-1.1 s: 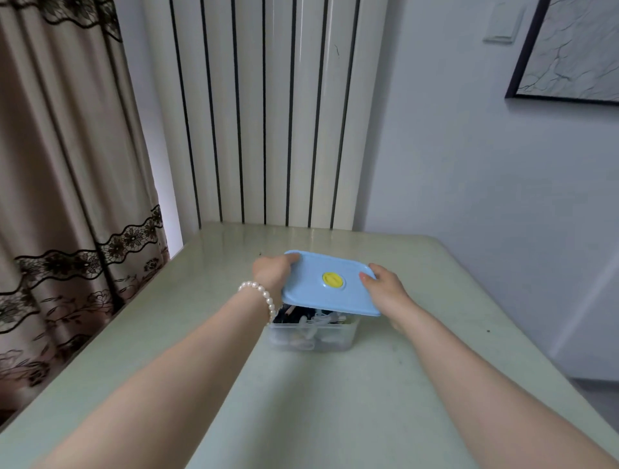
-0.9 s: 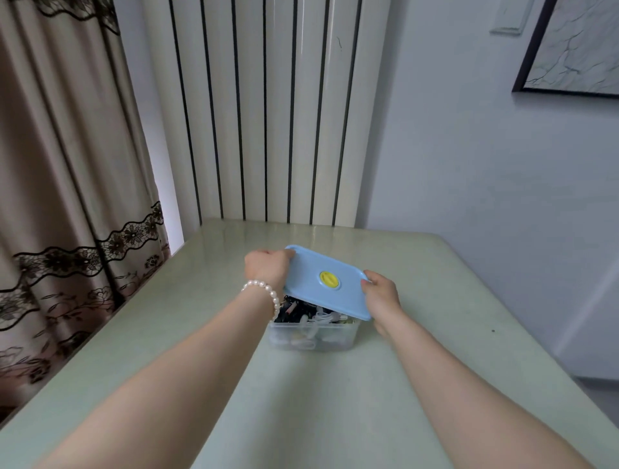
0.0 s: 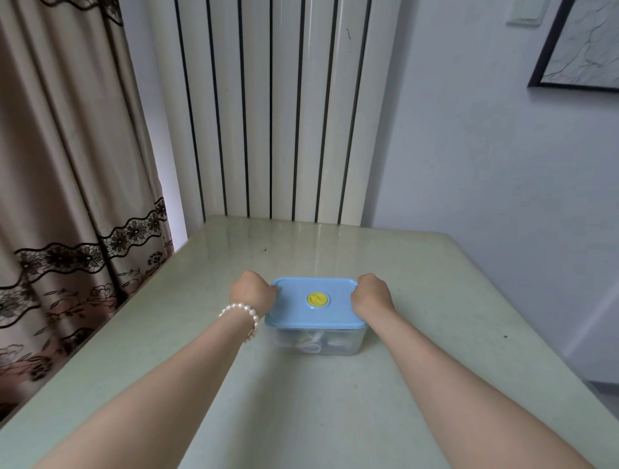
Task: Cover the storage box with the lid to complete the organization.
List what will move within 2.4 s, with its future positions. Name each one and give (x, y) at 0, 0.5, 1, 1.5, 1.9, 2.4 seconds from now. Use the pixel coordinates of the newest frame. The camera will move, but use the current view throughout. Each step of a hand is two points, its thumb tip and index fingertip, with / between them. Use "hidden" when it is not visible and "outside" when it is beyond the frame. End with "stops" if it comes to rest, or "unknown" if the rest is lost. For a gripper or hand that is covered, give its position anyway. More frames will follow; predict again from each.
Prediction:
left hand: (274, 287)/(263, 297) (277, 290)/(267, 297) (274, 286)/(266, 299) (307, 289)/(301, 265) (327, 314)/(313, 282) (329, 316)/(314, 283)
right hand: (366, 290)/(361, 292) (370, 293)/(364, 291) (365, 296)/(366, 296) (343, 284)/(349, 265) (326, 301)/(332, 279) (328, 302)/(335, 284)

